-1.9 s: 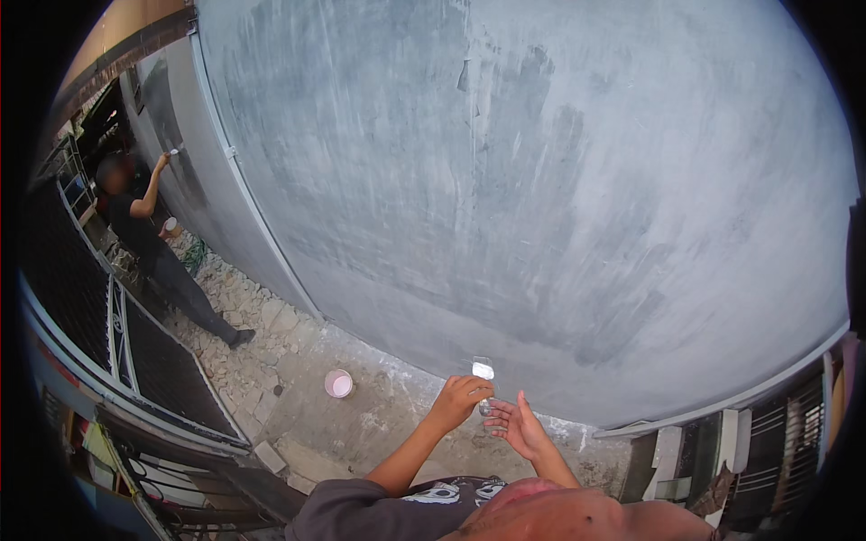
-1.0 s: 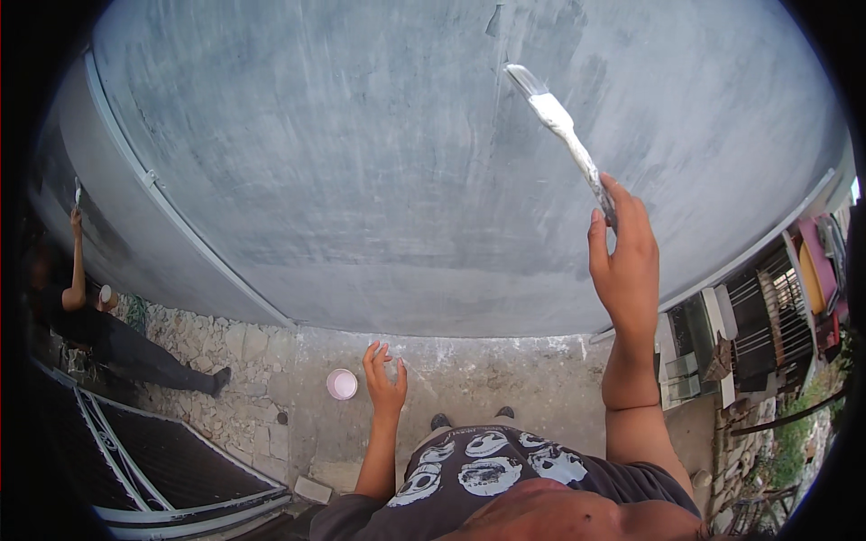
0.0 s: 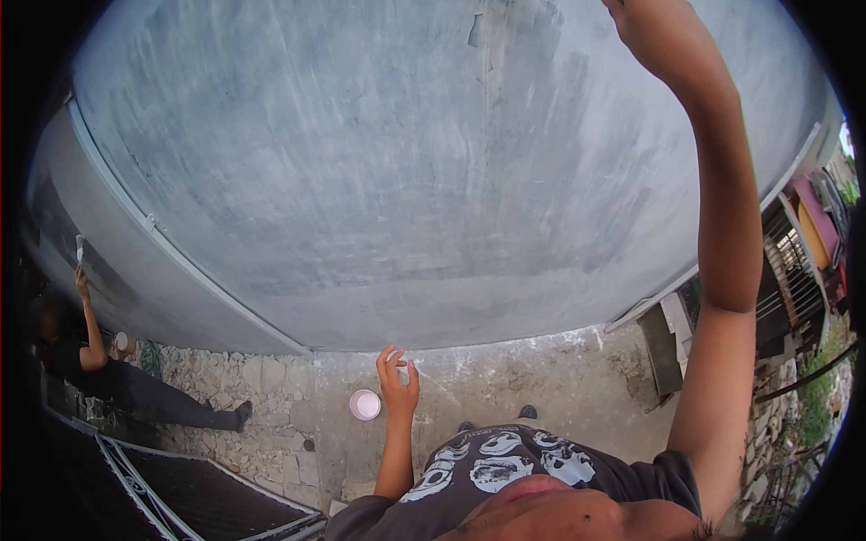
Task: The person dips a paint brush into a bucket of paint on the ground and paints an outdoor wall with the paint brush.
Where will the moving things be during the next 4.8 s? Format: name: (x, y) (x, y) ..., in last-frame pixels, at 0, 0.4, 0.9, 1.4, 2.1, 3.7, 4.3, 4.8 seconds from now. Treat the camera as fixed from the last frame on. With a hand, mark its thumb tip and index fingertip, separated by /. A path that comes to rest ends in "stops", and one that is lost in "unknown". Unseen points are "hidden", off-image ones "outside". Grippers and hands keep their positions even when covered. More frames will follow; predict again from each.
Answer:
white paint brush: (523, 110) (528, 105) (526, 143) (524, 179) (530, 179) (575, 8) (566, 43) (554, 57)
left hand: (413, 363)/(405, 351) (412, 367)/(406, 354) (403, 376)/(395, 364) (423, 365)/(418, 353) (437, 358)/(436, 347) (433, 366)/(430, 355) stops
right hand: (626, 3)/outside (570, 153)/(564, 136) outside (576, 190)/(568, 185) (582, 170)/(578, 173) (648, 34)/(656, 37) (626, 40)/(633, 43) (620, 55)/(620, 58)

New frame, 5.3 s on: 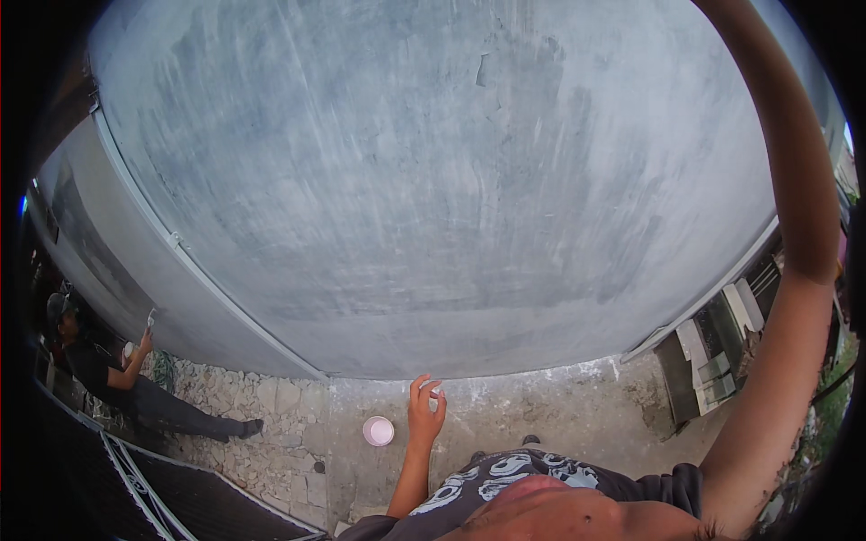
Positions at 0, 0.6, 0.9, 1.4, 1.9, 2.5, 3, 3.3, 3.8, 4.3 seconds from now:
white paint brush: (565, 84) (548, 68) (538, 59) hidden hidden hidden hidden (550, 12) outside hidden

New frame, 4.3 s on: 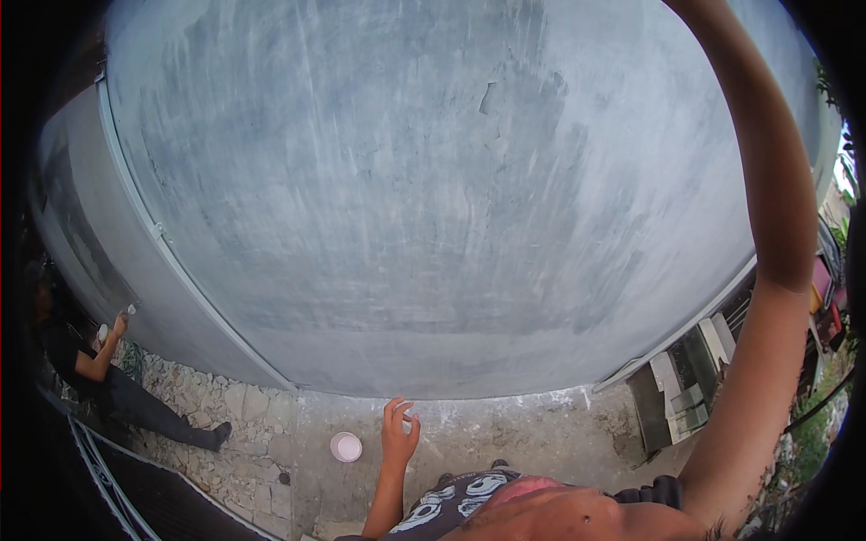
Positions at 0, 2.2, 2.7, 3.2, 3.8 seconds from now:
white paint brush: hidden (547, 190) (533, 117) (529, 266) (520, 341)
left hand: (415, 418)/(410, 406) (416, 421)/(410, 408) (415, 417)/(410, 405) (414, 414)/(409, 401) (431, 429)/(424, 417)
right hand: outside (593, 173)/(591, 175) (583, 94)/(575, 88) unknown

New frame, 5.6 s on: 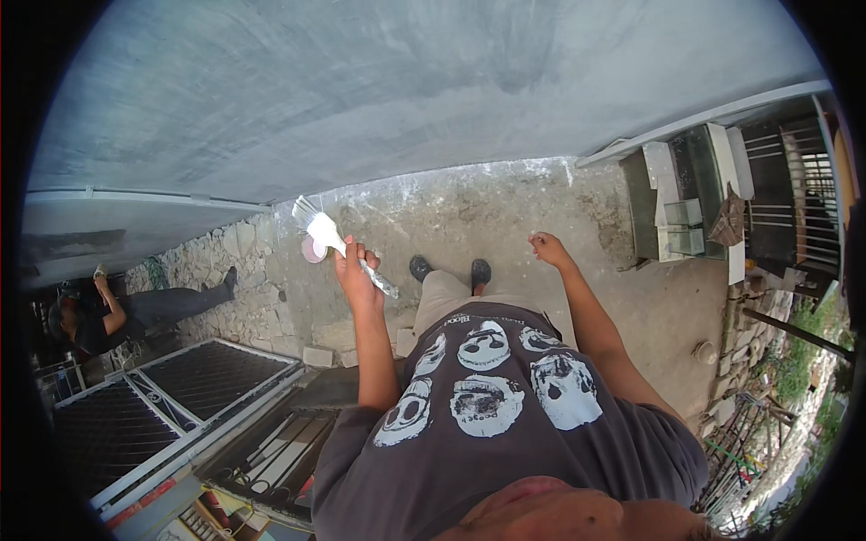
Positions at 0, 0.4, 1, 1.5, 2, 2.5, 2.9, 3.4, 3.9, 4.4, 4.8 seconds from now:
white paint brush: (341, 246) (337, 245) (311, 281) (274, 304) (280, 321) (318, 294) (320, 256) (322, 246) (331, 241) (327, 242) (319, 239)
left hand: (350, 239)/(352, 240) (354, 245)/(355, 248) (318, 277)/(322, 280) (285, 298)/(293, 301) (290, 318)/(303, 318) (322, 293)/(334, 286) (333, 264)/(342, 255) (408, 293)/(419, 291) (395, 269)/(403, 269) (397, 276)/(408, 276) (399, 277)/(410, 276)
right hand: (530, 238)/(531, 244) (554, 284)/(557, 294) (525, 219)/(530, 226) (475, 213)/(485, 217) (415, 198)/(429, 197) (318, 283)/(337, 288) (320, 250)/(329, 244) (325, 235)/(325, 232) (334, 235)/(337, 232) (334, 234)/(334, 232) (324, 230)/(325, 227)

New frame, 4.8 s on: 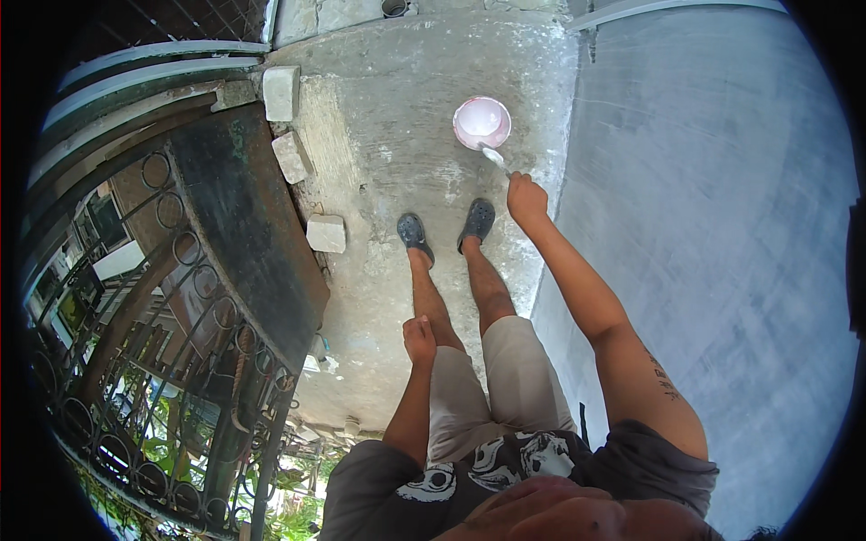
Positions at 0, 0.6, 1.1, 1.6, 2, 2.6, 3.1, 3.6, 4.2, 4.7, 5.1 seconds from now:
white paint brush: (499, 161) (500, 156) (528, 166) (499, 157) (497, 171) (513, 155) (505, 170) (505, 171) (495, 172) (517, 216) (534, 241)
left hand: (423, 318)/(423, 322) (428, 320)/(425, 323) (430, 320)/(428, 323) (426, 322)/(423, 325) (425, 324)/(423, 327) (426, 323)/(423, 326) (421, 324)/(419, 326) (423, 324)/(421, 327) (421, 323)/(418, 324) (419, 320)/(417, 322) (408, 289)/(405, 287)
right hand: (513, 185)/(517, 184) (516, 173)/(511, 179) (542, 182)/(540, 189) (513, 177)/(513, 171) (512, 200)/(509, 186) (525, 179)/(524, 178) (522, 194)/(513, 200) (517, 197)/(520, 185) (510, 208)/(503, 191) (528, 240)/(524, 229) (537, 247)/(543, 243)

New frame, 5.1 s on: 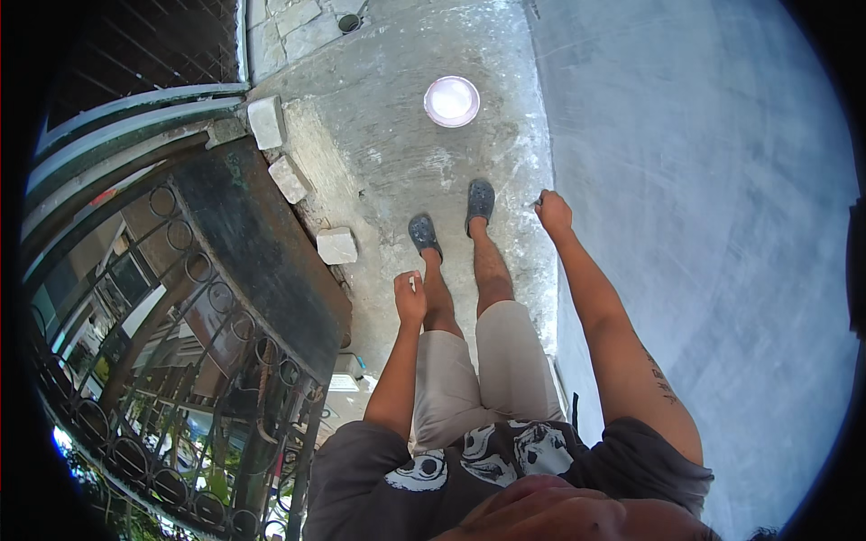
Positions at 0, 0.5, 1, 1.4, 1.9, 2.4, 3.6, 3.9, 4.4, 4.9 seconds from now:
white paint brush: (533, 202) (559, 258) (540, 360) (519, 384) (533, 421) (536, 428) (492, 406) (508, 413) (517, 406) (596, 474)
left hand: (418, 273)/(416, 273) (403, 254)/(395, 249) (491, 270)/(478, 256) (519, 398)/(505, 391) (509, 434)/(507, 428) (526, 438)/(529, 429) outside outside outside outside
right hand: (538, 206)/(543, 201) (555, 302)/(566, 300) (531, 365)/(541, 364) (503, 414)/(504, 415) (496, 435)/(498, 430) (522, 430)/(520, 431) (486, 413)/(482, 414) (497, 415)/(489, 415) (508, 414)/(501, 412) (558, 477)/(561, 471)

